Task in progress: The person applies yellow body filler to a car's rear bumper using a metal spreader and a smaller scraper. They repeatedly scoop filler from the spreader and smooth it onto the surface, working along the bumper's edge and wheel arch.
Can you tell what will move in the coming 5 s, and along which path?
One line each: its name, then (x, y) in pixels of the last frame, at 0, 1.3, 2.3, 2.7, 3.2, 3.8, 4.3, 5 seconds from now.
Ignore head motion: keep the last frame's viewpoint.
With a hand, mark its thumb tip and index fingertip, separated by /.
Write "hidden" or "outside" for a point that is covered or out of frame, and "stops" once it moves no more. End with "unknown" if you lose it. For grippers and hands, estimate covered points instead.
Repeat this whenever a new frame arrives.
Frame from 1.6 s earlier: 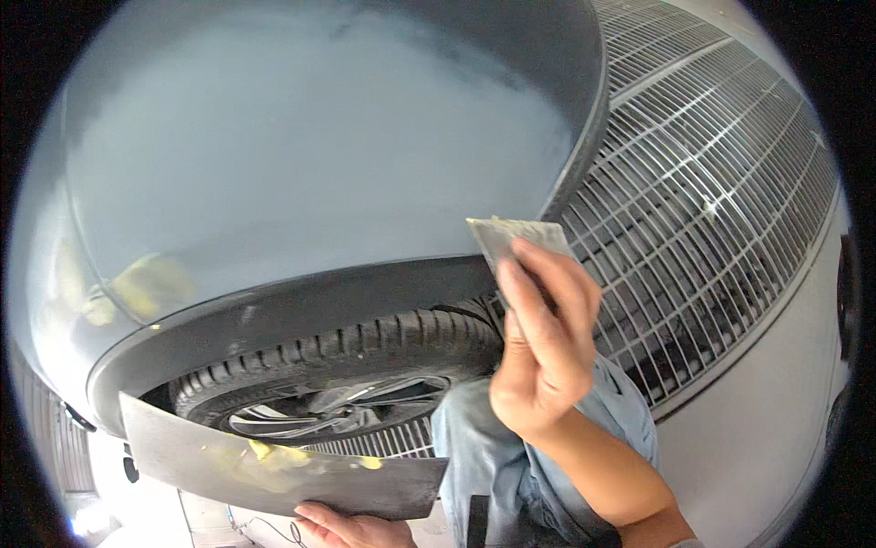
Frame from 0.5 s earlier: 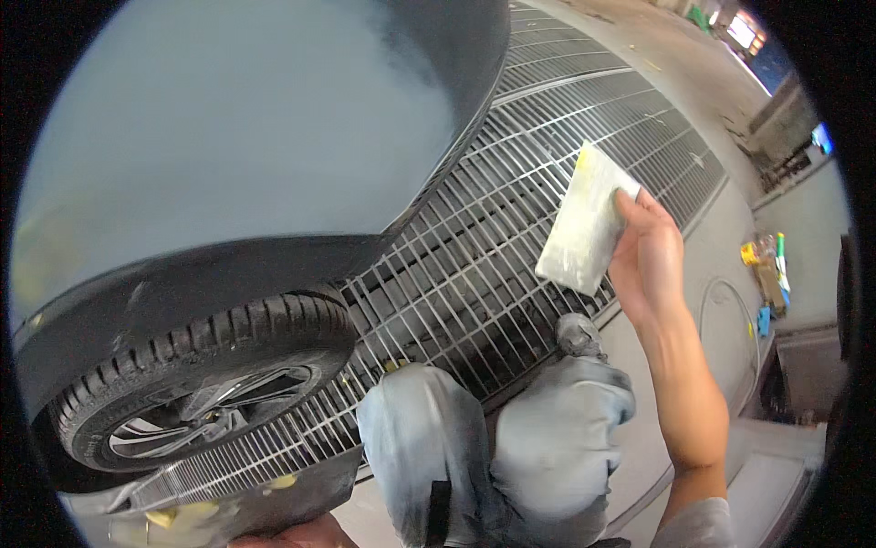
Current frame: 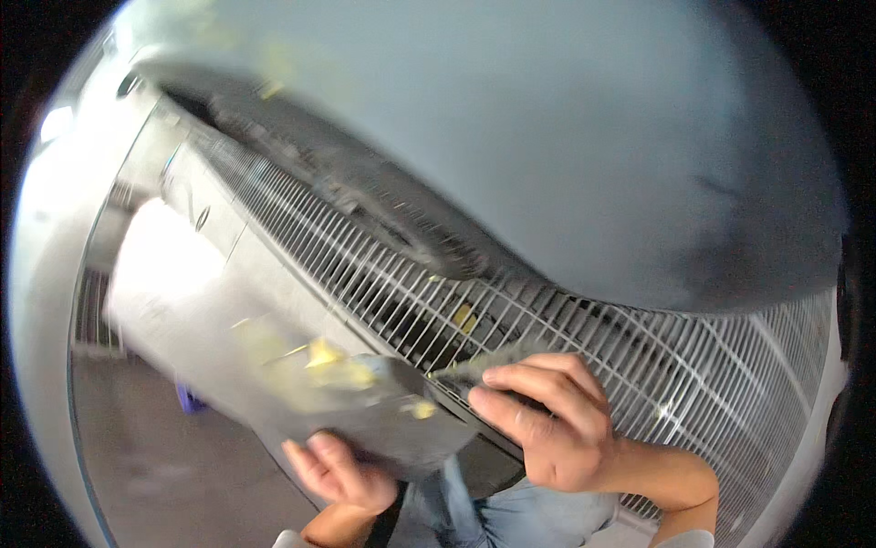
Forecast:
large metal spreader plate: (274, 363) (423, 379) (432, 374) stops
small metal scraper: (493, 373) (689, 369) (686, 264) (677, 279) (674, 284) (677, 267) (671, 287) (667, 303)
left hand: (306, 441)/(295, 408) (387, 394)/(398, 377) (395, 391)/(406, 377) stops
right hand: (503, 425)/(475, 395) (702, 395)/(730, 340) (658, 328)/(642, 299) (648, 339)/(632, 310) (646, 345)/(629, 316) (652, 337)/(633, 306) (646, 346)/(626, 318) (641, 356)/(622, 325)

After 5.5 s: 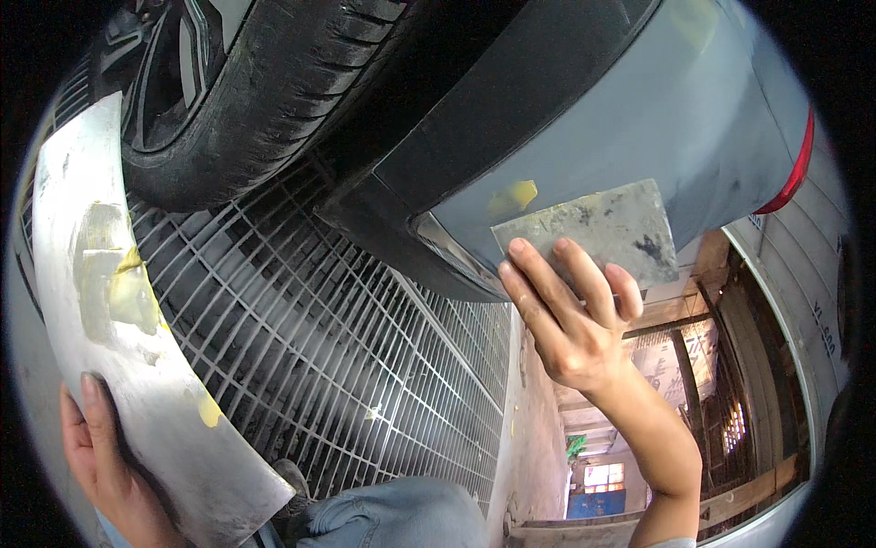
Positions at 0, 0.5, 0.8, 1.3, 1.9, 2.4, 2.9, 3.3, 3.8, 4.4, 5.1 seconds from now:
large metal spreader plate: (136, 355) (134, 355) (130, 356) (133, 357) (146, 307) (159, 245) (156, 278) (158, 283) (166, 288) (167, 285) (163, 278)
small metal scraper: (589, 242) (582, 235) (583, 215) (596, 220) (529, 308) (554, 308) (568, 225) (577, 218) (574, 217) (578, 216) (595, 229)
left hand: (80, 382)/(97, 357) (80, 383)/(95, 360) (79, 383)/(94, 357) (82, 381)/(98, 356) (109, 384)/(122, 352) (102, 318)/(145, 285) (103, 337)/(134, 301) (106, 337)/(136, 303) (115, 340)/(141, 306) (114, 336)/(144, 308) (112, 328)/(141, 303)
right hand: (530, 293)/(517, 260) (523, 291)/(506, 258) (521, 280)/(508, 248) (531, 281)/(517, 249) (515, 379)/(495, 344) (479, 371)/(462, 330) (510, 277)/(494, 245) (513, 272)/(500, 241) (510, 270)/(498, 239) (515, 264)/(499, 234) (534, 275)/(523, 243)

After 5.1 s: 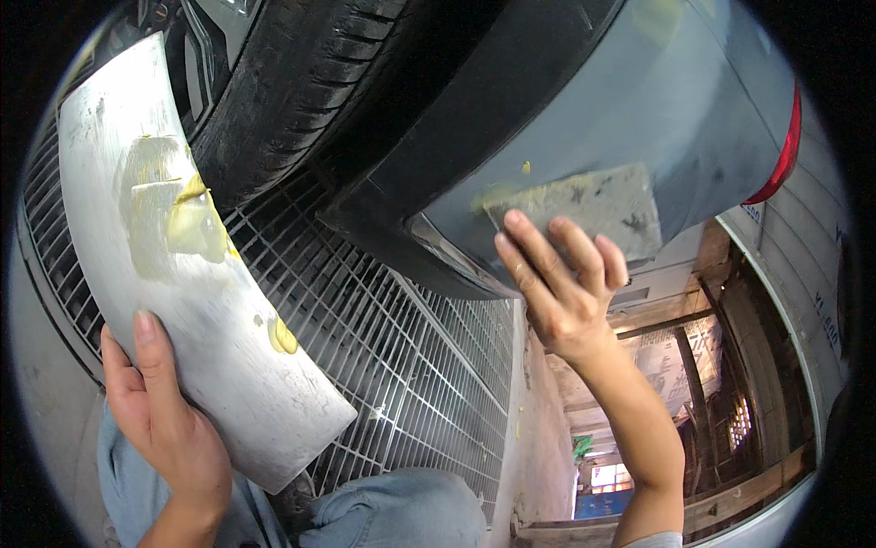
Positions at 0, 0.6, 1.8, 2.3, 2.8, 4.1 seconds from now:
small metal scraper: (575, 223) (597, 226) (595, 197) (583, 188) (582, 178) (593, 178)
left hand: (135, 316)/(161, 297) (150, 322)/(170, 297) (141, 312)/(163, 289) (142, 302)/(163, 282) (145, 301)/(169, 282) (147, 305)/(173, 282)
right hand: (520, 269)/(507, 239) (533, 278)/(524, 239) (535, 248)/(518, 219) (530, 246)/(511, 217) (529, 241)/(509, 209) (544, 251)/(521, 216)

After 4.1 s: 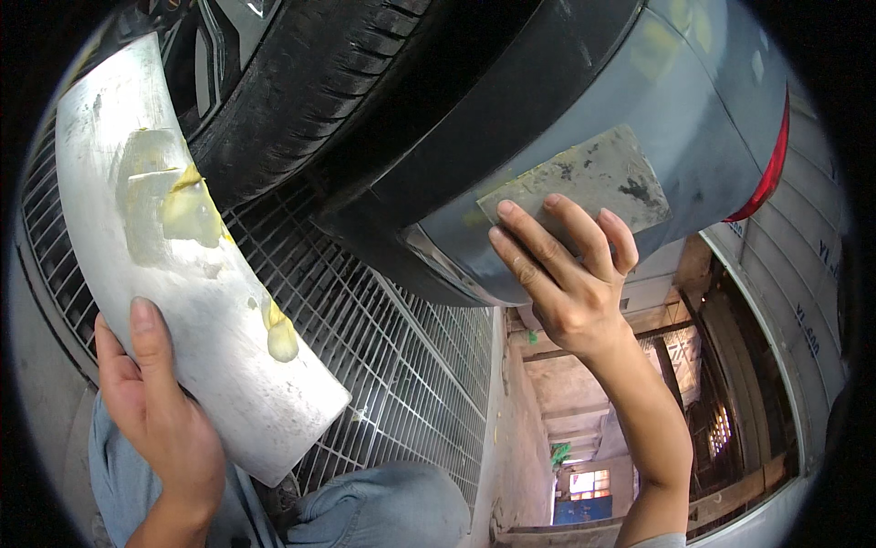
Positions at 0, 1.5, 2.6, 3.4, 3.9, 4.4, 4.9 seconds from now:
large metal spreader plate: (178, 269) (192, 266) (192, 270) (191, 271) (193, 271) (195, 266) (209, 253)
small metal scraper: (578, 195) (587, 183) (586, 172) (584, 180) (595, 189) (597, 247) (371, 383)
left hand: (134, 306)/(160, 282) (146, 298)/(170, 279) (148, 297)/(172, 278) (151, 300)/(174, 276) (154, 299)/(177, 277) (162, 302)/(181, 283) (172, 323)/(192, 295)
right hand: (526, 265)/(505, 230) (536, 253)/(519, 217) (546, 246)/(523, 213) (542, 246)/(520, 218) (547, 249)/(526, 222) (544, 306)/(530, 269) (389, 418)/(364, 375)

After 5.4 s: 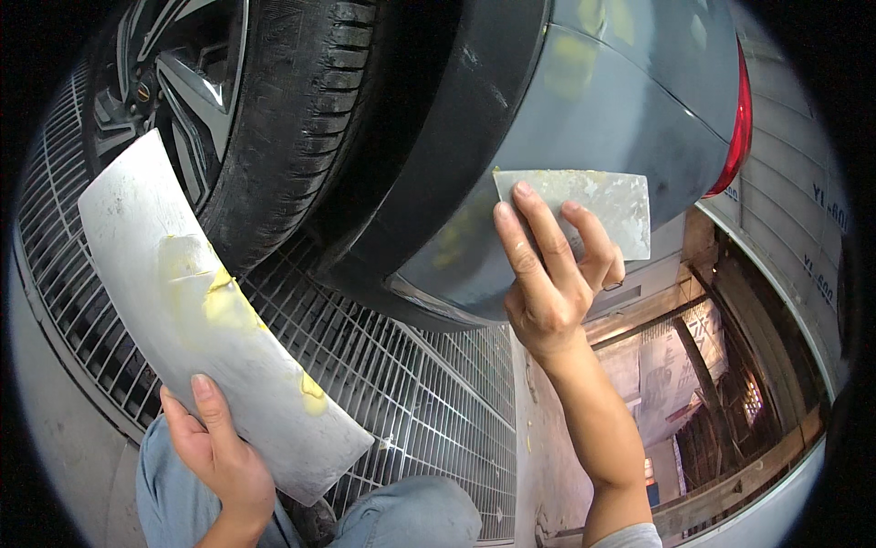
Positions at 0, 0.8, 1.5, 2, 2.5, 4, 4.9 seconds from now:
large metal spreader plate: (212, 326) (210, 324) (215, 327) (204, 357) (209, 345) (212, 336) (211, 336)
small metal scraper: (575, 215) (456, 383) (400, 424) (449, 385) (480, 353) (544, 224) (556, 210)
left hand: (192, 380)/(205, 356) (202, 381)/(201, 359) (205, 391)/(198, 364) (163, 382)/(166, 358) (178, 384)/(173, 358) (186, 367)/(189, 341) (181, 364)/(182, 334)
right hand: (529, 255)/(506, 212) (478, 357)/(474, 343) (405, 469)/(374, 452) (480, 365)/(467, 344) (517, 344)/(518, 305) (506, 291)/(486, 266) (521, 281)/(498, 253)

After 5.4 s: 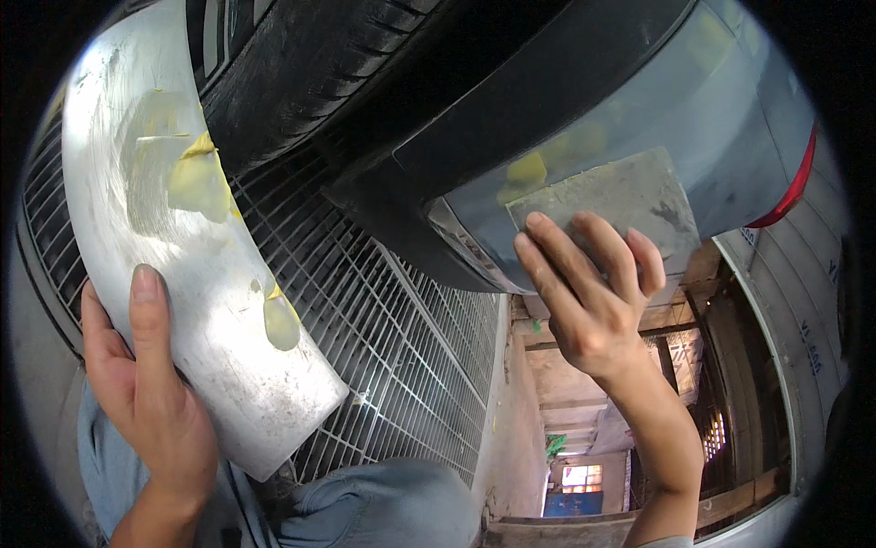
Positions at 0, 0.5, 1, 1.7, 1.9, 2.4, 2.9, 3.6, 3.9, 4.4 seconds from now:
small metal scraper: (606, 215) (609, 172) (622, 193) (620, 212) (636, 185) (626, 172) (651, 176) (648, 213) (663, 159) (661, 191)
right hand: (547, 275)/(536, 237) (557, 246)/(537, 208) (565, 262)/(548, 225) (564, 271)/(553, 234) (577, 258)/(565, 217) (578, 245)/(563, 209) (599, 240)/(582, 203) (601, 265)/(584, 232) (612, 226)/(599, 183) (615, 245)/(599, 213)

